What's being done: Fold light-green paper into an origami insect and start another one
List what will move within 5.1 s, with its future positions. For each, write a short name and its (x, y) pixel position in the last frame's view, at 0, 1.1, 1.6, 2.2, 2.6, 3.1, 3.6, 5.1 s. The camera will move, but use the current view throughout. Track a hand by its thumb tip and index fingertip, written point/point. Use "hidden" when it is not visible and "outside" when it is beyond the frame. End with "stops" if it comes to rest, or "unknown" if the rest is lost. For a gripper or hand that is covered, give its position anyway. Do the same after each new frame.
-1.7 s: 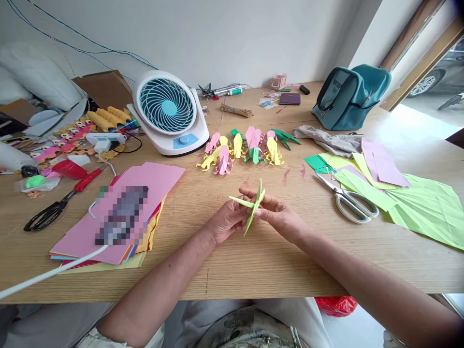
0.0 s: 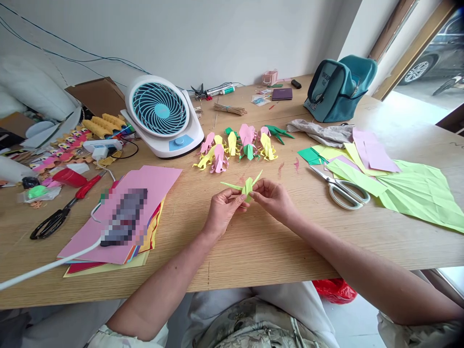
light-green origami insect: (247, 189) (246, 192) (243, 194) (245, 193) (244, 192) (242, 193) (242, 191) (239, 198)
right hand: (248, 192)/(252, 193) (248, 193)/(252, 193) (245, 198)/(250, 195) (247, 194)/(253, 197) (250, 190)/(254, 194) (248, 194)/(254, 197) (250, 191)/(252, 194) (257, 202)/(250, 203)

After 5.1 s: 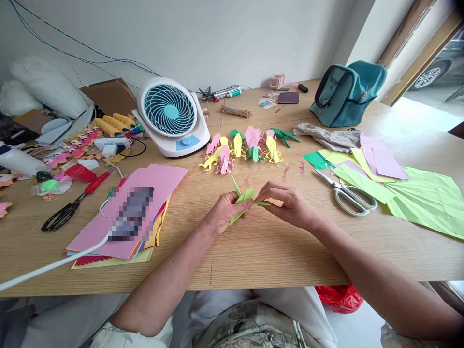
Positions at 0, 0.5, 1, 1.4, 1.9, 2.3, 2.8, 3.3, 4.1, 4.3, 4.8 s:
right hand: (262, 204)/(255, 205) (262, 209)/(255, 210) (262, 209)/(256, 210) (260, 206)/(258, 208) (258, 206)/(259, 207) (253, 204)/(261, 201) (254, 201)/(258, 195) (262, 195)/(260, 191) (264, 199)/(258, 200) (261, 200)/(257, 202) (255, 200)/(254, 203)

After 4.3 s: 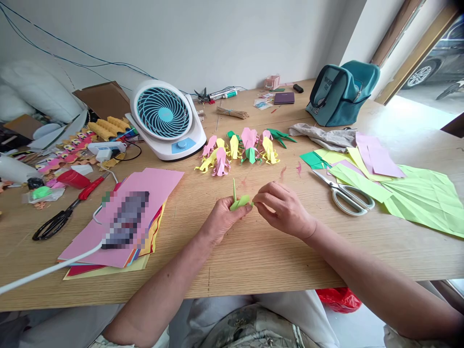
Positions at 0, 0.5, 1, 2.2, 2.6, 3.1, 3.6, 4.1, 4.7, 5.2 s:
light-green origami insect: (241, 201) (239, 202) (244, 205) (242, 201) (243, 202) (244, 195) (244, 194) (244, 197) (247, 197) (252, 199)
left hand: (255, 205)/(244, 213) (249, 204)/(246, 207) (254, 208)/(250, 211) (250, 203)/(246, 209) (248, 203)/(248, 204) (247, 198)/(245, 200) (249, 198)/(245, 200) (250, 199)/(244, 199) (245, 196)/(242, 197) (248, 198)/(244, 198)
right hand: (258, 203)/(254, 205) (251, 203)/(251, 206) (255, 204)/(258, 208) (249, 201)/(253, 205) (251, 200)/(255, 204) (249, 195)/(256, 203) (253, 192)/(266, 205) (245, 200)/(247, 201) (251, 194)/(252, 198) (246, 202)/(249, 202)

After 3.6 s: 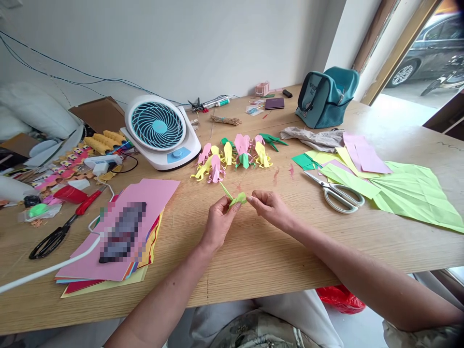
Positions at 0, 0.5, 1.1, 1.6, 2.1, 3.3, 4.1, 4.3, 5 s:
light-green origami insect: (239, 199) (238, 202) (241, 202) (246, 204) (252, 205) (250, 201) (250, 204) stops
right hand: (246, 197)/(260, 209) (238, 204)/(242, 206) (244, 199)/(246, 202) (240, 207)/(243, 207) (245, 204)/(247, 207) (244, 208)/(247, 211) (243, 209)/(253, 213) stops

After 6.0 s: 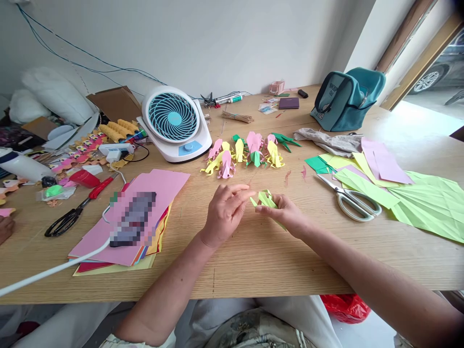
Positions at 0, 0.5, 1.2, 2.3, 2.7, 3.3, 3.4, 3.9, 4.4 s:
left hand: (246, 200)/(255, 194) (249, 204)/(255, 203) (247, 200)/(253, 202) (249, 200)/(250, 202) (250, 199)/(251, 201) (248, 196)/(250, 201) (250, 197)/(250, 202) (252, 202)/(250, 205) (249, 202)/(247, 208)

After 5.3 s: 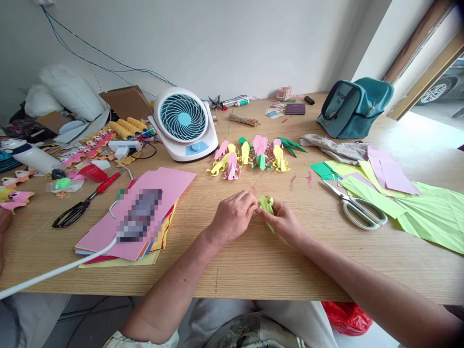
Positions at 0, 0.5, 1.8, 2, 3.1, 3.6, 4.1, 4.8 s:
light-green origami insect: (267, 207) (273, 201) (263, 200) (263, 200) (260, 198) stops
left hand: (253, 205)/(253, 212) (252, 196)/(253, 197) (261, 201)/(257, 205) (263, 202)/(259, 205) (262, 203)/(259, 202) (262, 203)/(258, 202) (263, 201)/(259, 207) (264, 202)/(259, 207)
right hand: (254, 211)/(262, 214) (265, 198)/(262, 201) (265, 199)/(263, 203) (265, 199)/(263, 203) (263, 199)/(263, 203) (261, 200)/(264, 203) (268, 195)/(267, 201) (262, 201)/(266, 204)

